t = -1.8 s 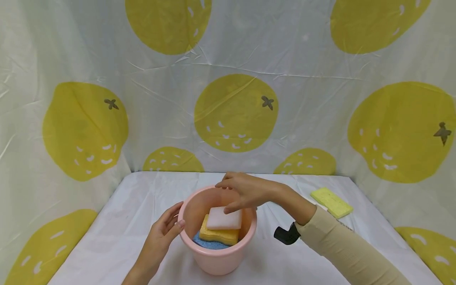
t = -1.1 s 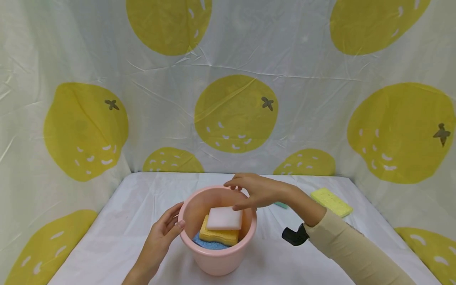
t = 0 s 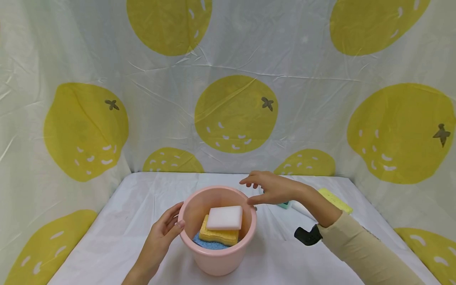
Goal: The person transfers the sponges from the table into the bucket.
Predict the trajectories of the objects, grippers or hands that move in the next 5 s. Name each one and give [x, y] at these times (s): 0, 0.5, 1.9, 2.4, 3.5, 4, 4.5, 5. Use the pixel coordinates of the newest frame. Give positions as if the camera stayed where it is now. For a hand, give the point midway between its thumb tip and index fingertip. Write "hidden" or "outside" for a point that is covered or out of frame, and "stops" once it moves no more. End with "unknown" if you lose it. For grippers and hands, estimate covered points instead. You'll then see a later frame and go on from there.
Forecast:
right hand: [247, 195] [255, 191] [275, 188] [281, 188] [301, 191] [308, 192] [315, 193] [324, 193]

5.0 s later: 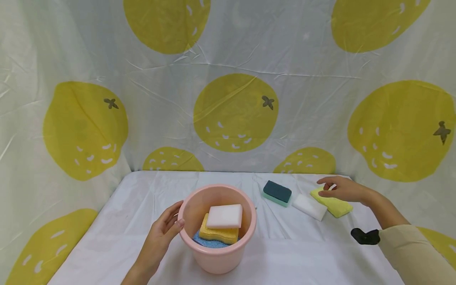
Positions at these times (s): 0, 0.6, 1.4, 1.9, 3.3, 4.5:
pale yellow rectangular sponge: [332, 203] [332, 203] [330, 200] [330, 199] [330, 192] [328, 180]
right hand: [324, 192] [335, 196] [342, 204] [342, 204] [343, 194] [340, 183]

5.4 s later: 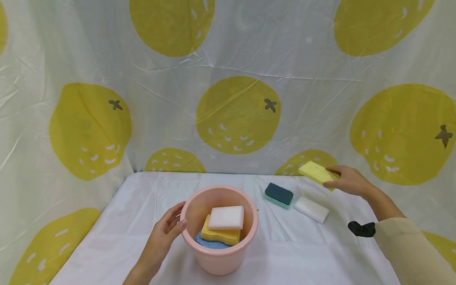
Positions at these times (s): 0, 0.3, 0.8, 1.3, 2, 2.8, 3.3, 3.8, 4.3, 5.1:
pale yellow rectangular sponge: [319, 175] [315, 173] [310, 173] [305, 174] [296, 177] [286, 179] [278, 181] [263, 185] [241, 194] [220, 202]
right hand: [331, 176] [326, 175] [322, 175] [316, 177] [308, 179] [297, 181] [289, 183] [273, 187] [251, 195] [230, 203]

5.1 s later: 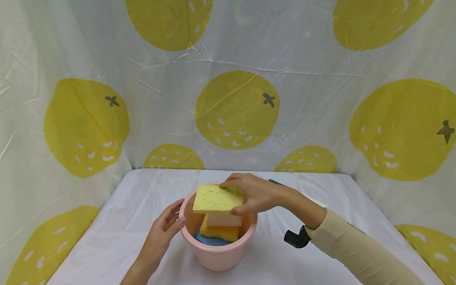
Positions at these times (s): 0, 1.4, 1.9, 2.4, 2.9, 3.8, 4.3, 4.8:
pale yellow rectangular sponge: [219, 199] [220, 213] stops
right hand: [229, 200] [252, 187] [266, 181] [279, 179] [289, 179] [297, 179] [299, 182] [307, 189]

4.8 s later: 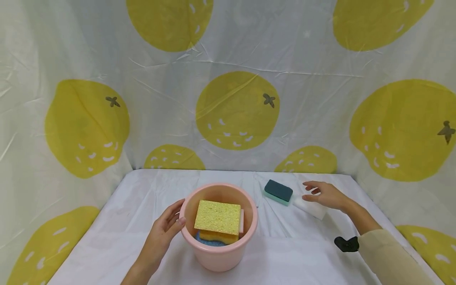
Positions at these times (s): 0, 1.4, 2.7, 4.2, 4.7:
white foam sponge: [310, 207] [309, 205] [308, 192] [280, 179] [267, 178]
right hand: [308, 193] [311, 204] [309, 190] [279, 180] [265, 180]

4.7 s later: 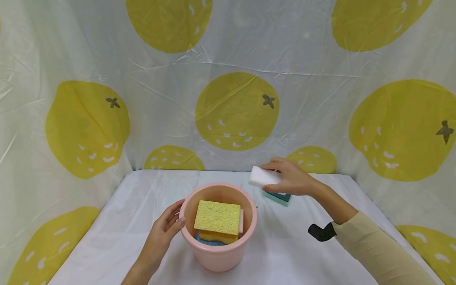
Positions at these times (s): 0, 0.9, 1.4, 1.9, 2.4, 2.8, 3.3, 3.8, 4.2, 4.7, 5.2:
white foam sponge: [267, 178] [228, 197] [214, 212] [211, 217] [217, 232] stops
right hand: [265, 180] [226, 200] [210, 215] [207, 217] [215, 209] [230, 200] [247, 189] [263, 183] [274, 178] [280, 177] [283, 180]

